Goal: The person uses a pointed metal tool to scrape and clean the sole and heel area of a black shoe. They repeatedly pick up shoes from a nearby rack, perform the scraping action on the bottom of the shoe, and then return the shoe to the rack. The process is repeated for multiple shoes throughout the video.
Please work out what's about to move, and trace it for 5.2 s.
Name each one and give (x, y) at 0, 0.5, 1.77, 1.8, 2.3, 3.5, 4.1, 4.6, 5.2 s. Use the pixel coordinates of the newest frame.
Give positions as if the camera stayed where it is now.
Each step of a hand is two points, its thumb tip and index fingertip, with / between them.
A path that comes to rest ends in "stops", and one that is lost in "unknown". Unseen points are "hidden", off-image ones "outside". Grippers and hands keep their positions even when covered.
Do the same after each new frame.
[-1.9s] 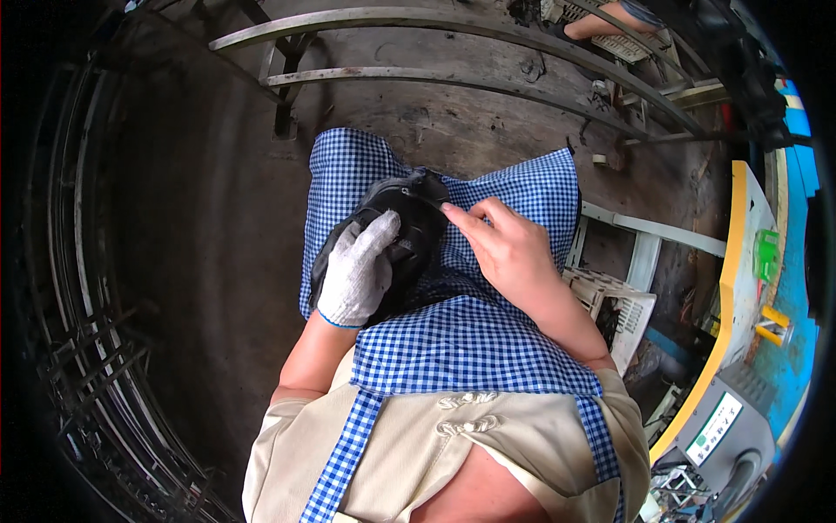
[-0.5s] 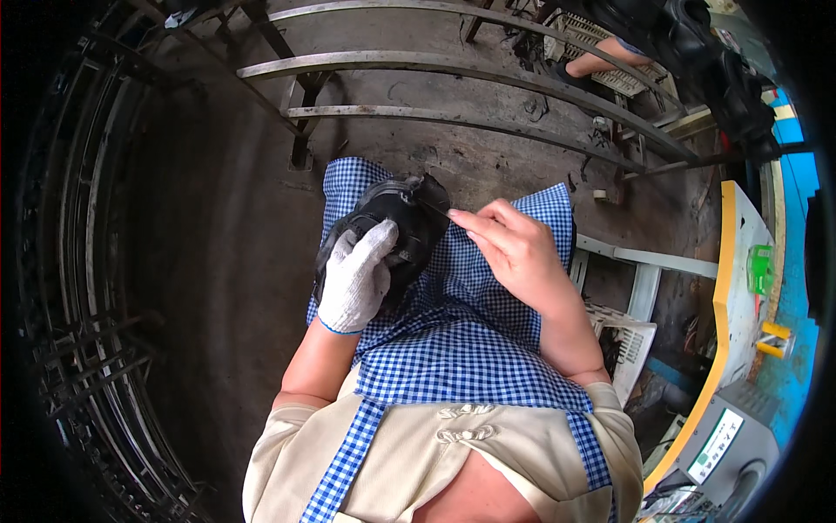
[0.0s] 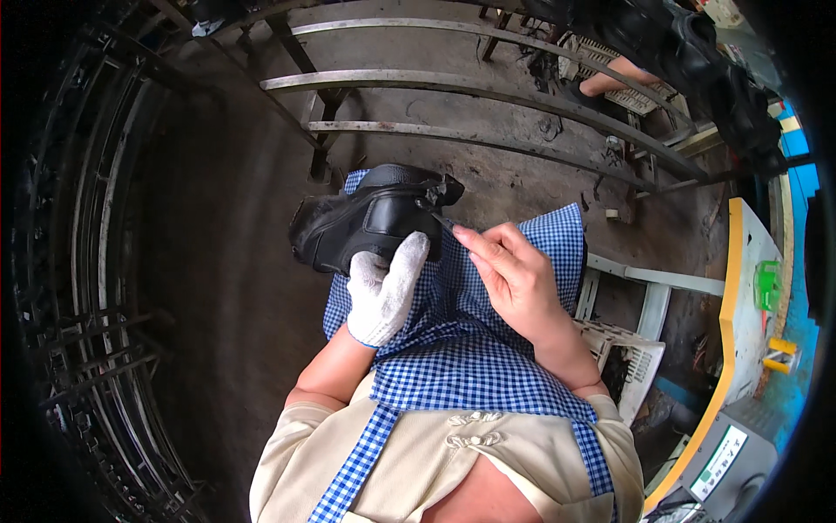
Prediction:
pointed metal knife with yellow handle: (452, 228) (452, 212) (448, 220) (448, 220) (475, 193) (524, 246) (521, 235) (517, 222) (489, 285)
black leather shoe: (371, 222) (374, 217) (368, 225) (368, 225) (388, 235) (430, 201) (467, 204) (439, 254) (438, 308)
left hand: (418, 239)/(420, 224) (432, 232)/(426, 206) (431, 233)/(435, 212) (430, 233)/(435, 212) (449, 254)/(445, 219) (464, 280)/(474, 257) (393, 171)/(360, 123) (463, 244)/(455, 172) (488, 292)/(491, 239)
right hand: (470, 257)/(455, 229) (465, 250)/(457, 213) (460, 258)/(452, 220) (460, 257)/(452, 218) (480, 221)/(478, 182) (514, 226)/(485, 209) (519, 280)/(480, 270) (512, 236)/(514, 211) (515, 279)/(518, 267)

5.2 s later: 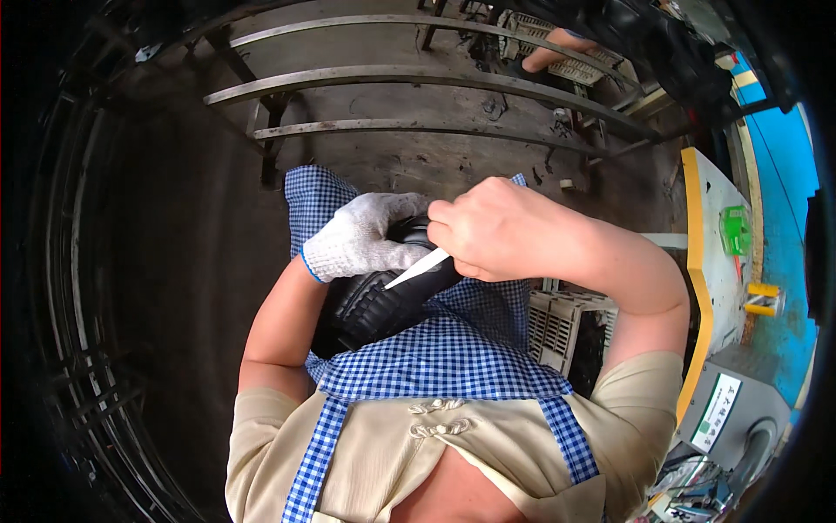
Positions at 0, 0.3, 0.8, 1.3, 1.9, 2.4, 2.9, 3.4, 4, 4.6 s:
pointed metal knife with yellow handle: (431, 260) (430, 243) (445, 232) hidden hidden (353, 192) (706, 120) (790, 130) hidden (746, 143)
black leather shoe: (385, 290) (393, 285) (400, 284) (381, 245) (289, 91) hidden hidden hidden hidden hidden
left hand: (431, 267)/(430, 216) (430, 261)/(428, 218) (431, 273)/(437, 225) (376, 215)/(380, 168) (314, 298)/(264, 260) unknown
right hand: (456, 251)/(457, 239) (456, 242)/(451, 229) (460, 247)/(461, 233) (458, 263)/(453, 242) (345, 210)/(331, 190) (342, 233)/(324, 165) (605, 142)/(572, 134) (775, 99)/(788, 121) unknown

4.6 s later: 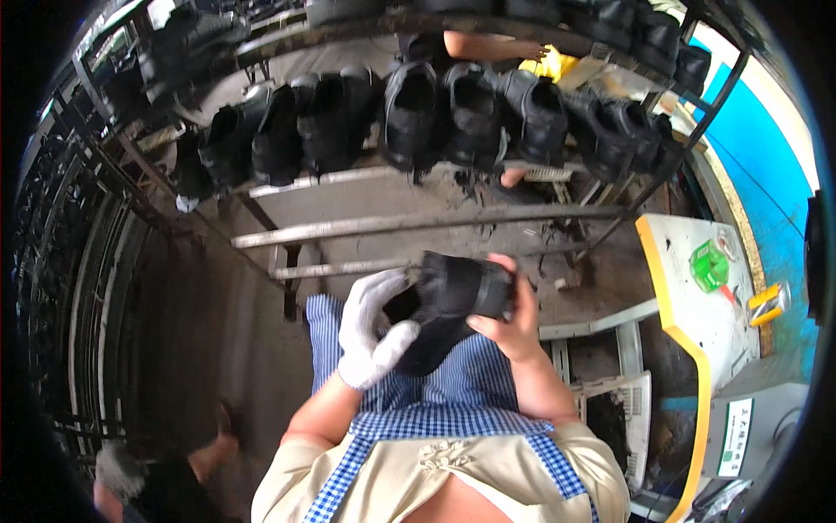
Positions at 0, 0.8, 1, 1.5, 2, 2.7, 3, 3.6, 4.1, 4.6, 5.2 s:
pointed metal knife with yellow handle: (675, 185) (411, 324) (423, 320) (413, 328) (410, 312) (448, 323) (465, 356) (424, 282) (405, 297) (394, 299) (388, 302)
black leather shoe: (444, 303) (380, 305) (383, 304) (383, 301) (387, 286) (392, 304) (375, 298) (393, 304) (360, 294) (351, 297) (344, 300)
left hand: (413, 324)/(398, 281) (397, 326)/(393, 310) (406, 321)/(402, 306) (392, 316)/(394, 296) (403, 301)/(404, 281) (415, 325)/(416, 310) (369, 305)/(369, 288) (367, 299)/(392, 288) (376, 304)/(376, 290) (368, 306)/(368, 289) (359, 310)/(360, 294)
right hand: (469, 323)/(491, 259) (424, 317)/(417, 305) (421, 308)/(425, 302) (422, 311)/(413, 300) (428, 290)/(429, 279) (446, 331)/(445, 320) (458, 371)/(459, 367) (434, 309)/(427, 278) (424, 331)/(410, 300) (414, 336)/(398, 301) (410, 338)/(393, 305)

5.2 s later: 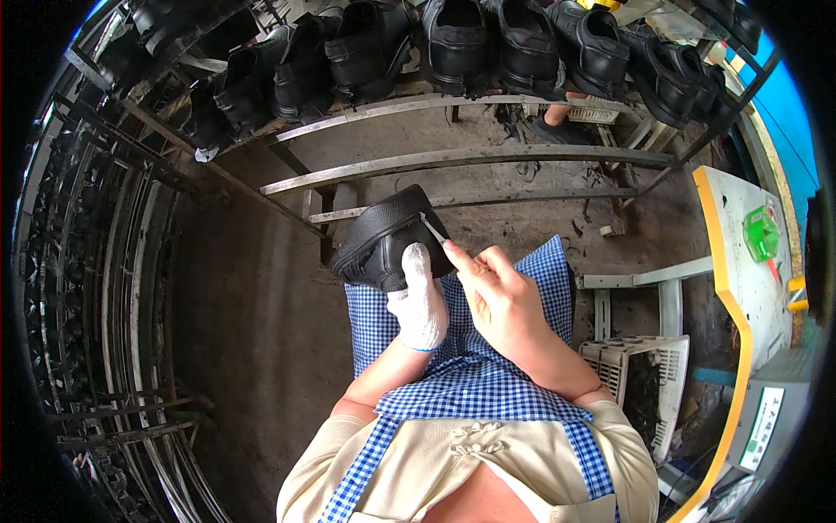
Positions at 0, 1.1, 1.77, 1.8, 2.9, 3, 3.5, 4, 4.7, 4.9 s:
pointed metal knife with yellow handle: (441, 239) (503, 226) hidden hidden (484, 319) (500, 299) hidden hidden hidden (804, 333)
black leather shoe: (389, 239) (439, 248) (431, 264) (430, 268) (400, 266) (404, 265) (462, 248) (785, 199) (772, 201) hidden
left hand: (408, 250)/(409, 231) (460, 268)/(464, 244) (366, 240)/(340, 208) (364, 235)/(345, 207) (303, 223)/(335, 202) (308, 224)/(338, 203) (349, 229)/(357, 212) (411, 243)/(426, 228) (409, 265)/(417, 249) (411, 268)/(419, 257)
right hand: (465, 281)/(448, 242) (487, 251)/(487, 214) (509, 300)/(472, 288) (502, 301)/(470, 294) (473, 339)/(479, 287) (486, 313)/(492, 265) (532, 288)/(529, 263) (760, 296)/(745, 281) (766, 333)/(767, 285) (800, 282)/(799, 277)

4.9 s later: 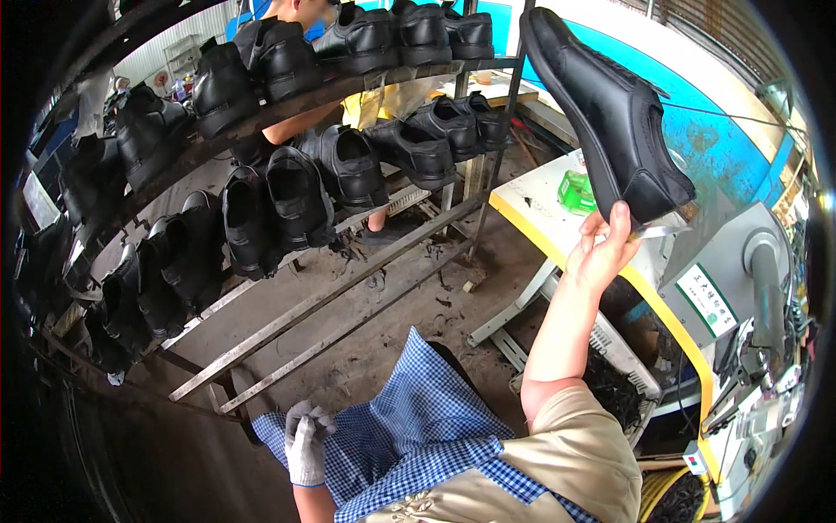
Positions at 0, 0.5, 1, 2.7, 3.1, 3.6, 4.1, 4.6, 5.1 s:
pointed metal knife with yellow handle: (664, 226) (517, 340) (386, 406) (341, 394) (349, 395) (346, 397) (345, 416) (348, 410) (357, 399)
black leather shoe: (611, 124) (376, 391) (309, 399) (319, 408) (327, 409) (327, 410) (315, 419) (321, 414) (326, 412)
left hand: (305, 418)/(307, 407) (369, 420)/(340, 382) (273, 402)/(277, 393) (319, 419)/(324, 416) (328, 419)/(334, 417) (327, 421)/(335, 417) (351, 432)/(348, 419) (356, 430)/(353, 417) (361, 432)/(359, 418)
right hand: (623, 203)/(623, 197) (410, 414)/(391, 359) (383, 402)/(364, 368) (377, 395)/(341, 392) (383, 395)/(348, 393) (364, 401)/(343, 386) (357, 408)/(348, 401) (359, 402)/(356, 397) (361, 398)/(360, 393)

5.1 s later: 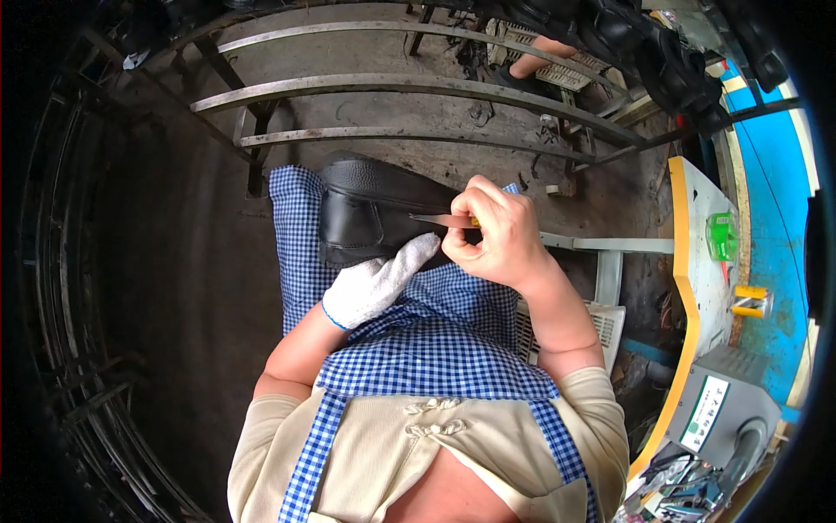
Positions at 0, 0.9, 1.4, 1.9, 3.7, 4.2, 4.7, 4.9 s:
pointed metal knife with yellow handle: (453, 221) (449, 247) (455, 239) (456, 210) hidden (778, 145) hidden hidden
black leather shoe: (392, 209) (397, 213) (399, 212) (410, 217) (798, 199) hidden hidden hidden
left hand: (419, 259)/(426, 241) (422, 268)/(434, 246) (428, 261)/(433, 242) (432, 252)/(433, 234) (529, 237)/(557, 234) (382, 227)/(393, 218) (403, 223)/(408, 216) (400, 221)/(405, 214)
right hand: (456, 223)/(467, 218) (464, 237)/(470, 229) (463, 236)/(471, 226) (465, 229)/(473, 218) (697, 223)/(715, 224) (773, 106)/(778, 125) (754, 74)/(771, 99) (740, 51)/(758, 78)

